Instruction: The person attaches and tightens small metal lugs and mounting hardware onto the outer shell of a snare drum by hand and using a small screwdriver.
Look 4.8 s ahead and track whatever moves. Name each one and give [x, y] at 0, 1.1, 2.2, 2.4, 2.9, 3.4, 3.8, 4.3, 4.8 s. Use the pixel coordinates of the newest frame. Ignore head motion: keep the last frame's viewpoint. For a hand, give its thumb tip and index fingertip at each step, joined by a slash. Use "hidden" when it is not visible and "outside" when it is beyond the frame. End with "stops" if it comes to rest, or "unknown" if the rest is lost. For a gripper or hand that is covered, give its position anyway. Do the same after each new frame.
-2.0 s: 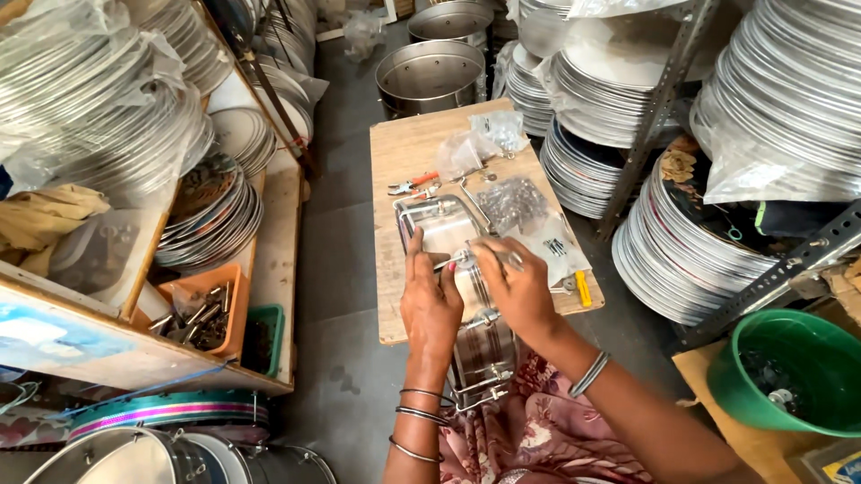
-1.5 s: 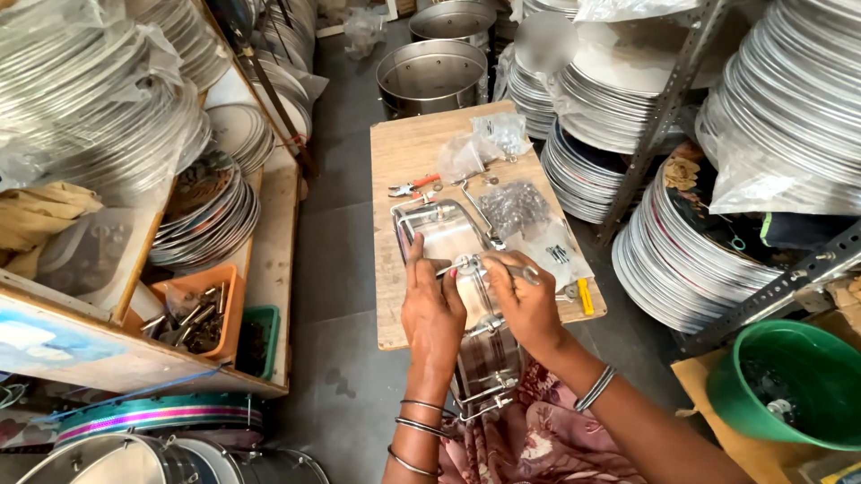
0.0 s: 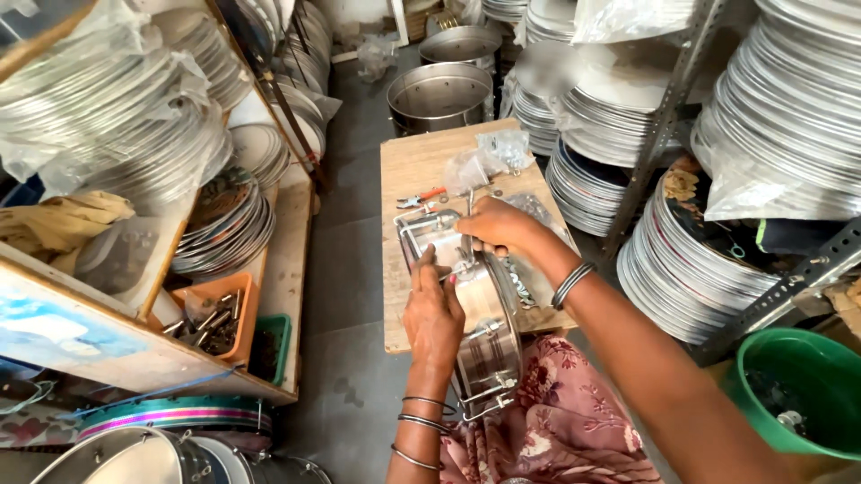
chrome snare drum: [464, 307] [468, 324] [459, 264] [454, 264] [443, 270] [445, 272] [451, 271] [445, 270] [447, 265]
L-shaped metal socket wrench: [470, 219] [465, 250] [468, 205] [465, 217] [453, 243] [474, 231] [496, 215] [478, 236] [460, 205]
left hand: [451, 278]/[438, 259] [472, 322]/[425, 284] [449, 279]/[426, 235] [444, 294]/[420, 251] [408, 237]/[391, 220] [430, 243]/[423, 220] [438, 245]/[435, 228] stops
right hand: [457, 227]/[472, 239] [456, 258]/[443, 246] [470, 229]/[456, 205] [467, 233]/[451, 212] [445, 245]/[431, 229] [455, 230]/[447, 213] [472, 222]/[474, 222] [459, 236]/[466, 236] [453, 192]/[464, 170]

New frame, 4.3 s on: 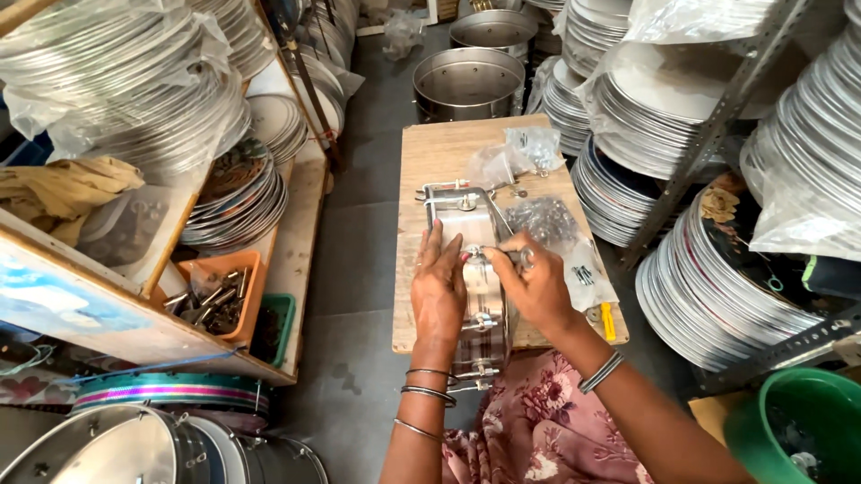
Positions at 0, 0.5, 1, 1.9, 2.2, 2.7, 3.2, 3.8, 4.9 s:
L-shaped metal socket wrench: [511, 255] [489, 214] [486, 223] [510, 248] [496, 290] [488, 224] [517, 242] [503, 277] [492, 218]
right hand: [490, 253]/[498, 253] [484, 199]/[498, 176] [483, 212]/[496, 188] [499, 244]/[504, 230] [483, 299]/[489, 294] [476, 185]/[478, 198] [506, 219]/[503, 218] [504, 269]/[504, 264] [491, 170]/[492, 189]

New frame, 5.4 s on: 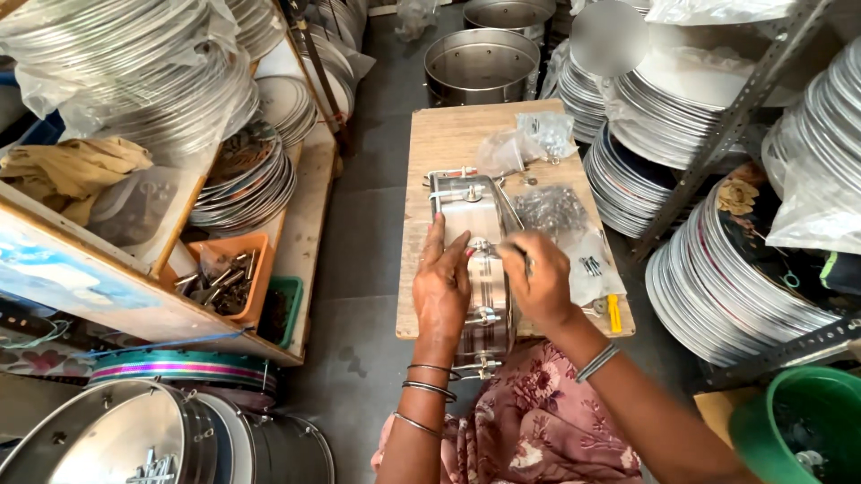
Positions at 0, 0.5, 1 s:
L-shaped metal socket wrench: [515, 254] [500, 220] [489, 202]
right hand: [504, 248]/[507, 241] [493, 181]/[500, 194] [482, 154]/[494, 185]

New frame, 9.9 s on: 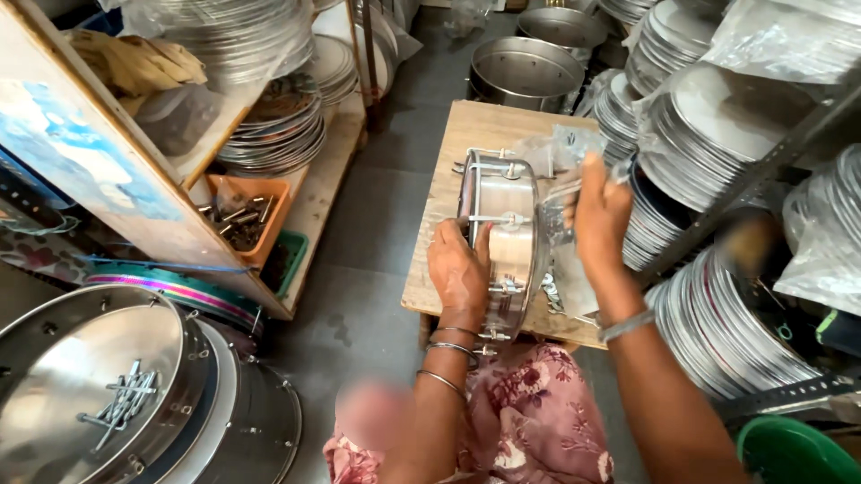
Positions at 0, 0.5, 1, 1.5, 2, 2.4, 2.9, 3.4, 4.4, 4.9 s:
chrome snare drum: [499, 249] [496, 242] [498, 236] [502, 239] [500, 242] [498, 233] stops
L-shaped metal socket wrench: [581, 186] [540, 247] [533, 192] [577, 168] [557, 237] [559, 245] [558, 212] [542, 181] [551, 239] [543, 193]
right hand: [587, 166]/[564, 192] [531, 242]/[528, 223] [532, 161]/[537, 191] [571, 148]/[558, 181] [541, 228]/[535, 217] [542, 232]/[536, 217] [550, 198]/[541, 213] [533, 161]/[544, 194] [538, 228]/[534, 216] [536, 172]/[548, 199]

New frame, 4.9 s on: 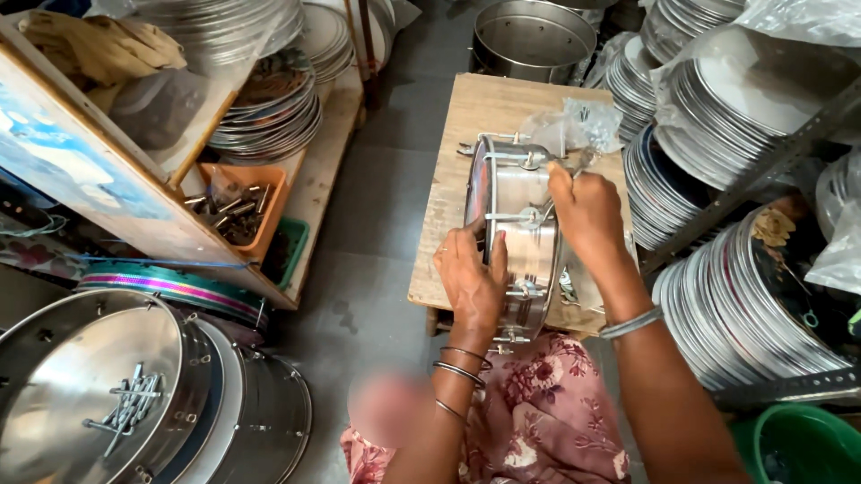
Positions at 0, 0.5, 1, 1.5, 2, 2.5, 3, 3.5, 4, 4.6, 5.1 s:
chrome snare drum: [513, 238] [514, 251] [515, 253] [514, 244] [510, 239] [511, 236] [518, 250] [518, 282] [532, 292] [536, 296] [527, 290]
L-shaped metal socket wrench: [560, 192] [581, 185] [590, 233] [567, 242] [583, 221] [580, 193] [558, 188] [563, 222] [572, 270] [644, 248] [617, 249]
left hand: [500, 237]/[481, 218] [500, 236]/[482, 221] [502, 239]/[483, 222] [503, 238]/[483, 222] [503, 239]/[485, 221] [506, 240]/[488, 219] [500, 244]/[483, 226] [516, 235]/[475, 203] [516, 242]/[492, 211] [525, 258]/[498, 214] [527, 262]/[502, 217]
right hand: [553, 169]/[565, 197] [581, 157]/[565, 189] [567, 219]/[559, 215] [550, 225]/[547, 217] [560, 206]/[555, 225] [563, 179]/[572, 212] [541, 177]/[550, 208] [545, 223]/[550, 247] [575, 250]/[566, 277] [634, 237]/[659, 222] [605, 237]/[635, 222]

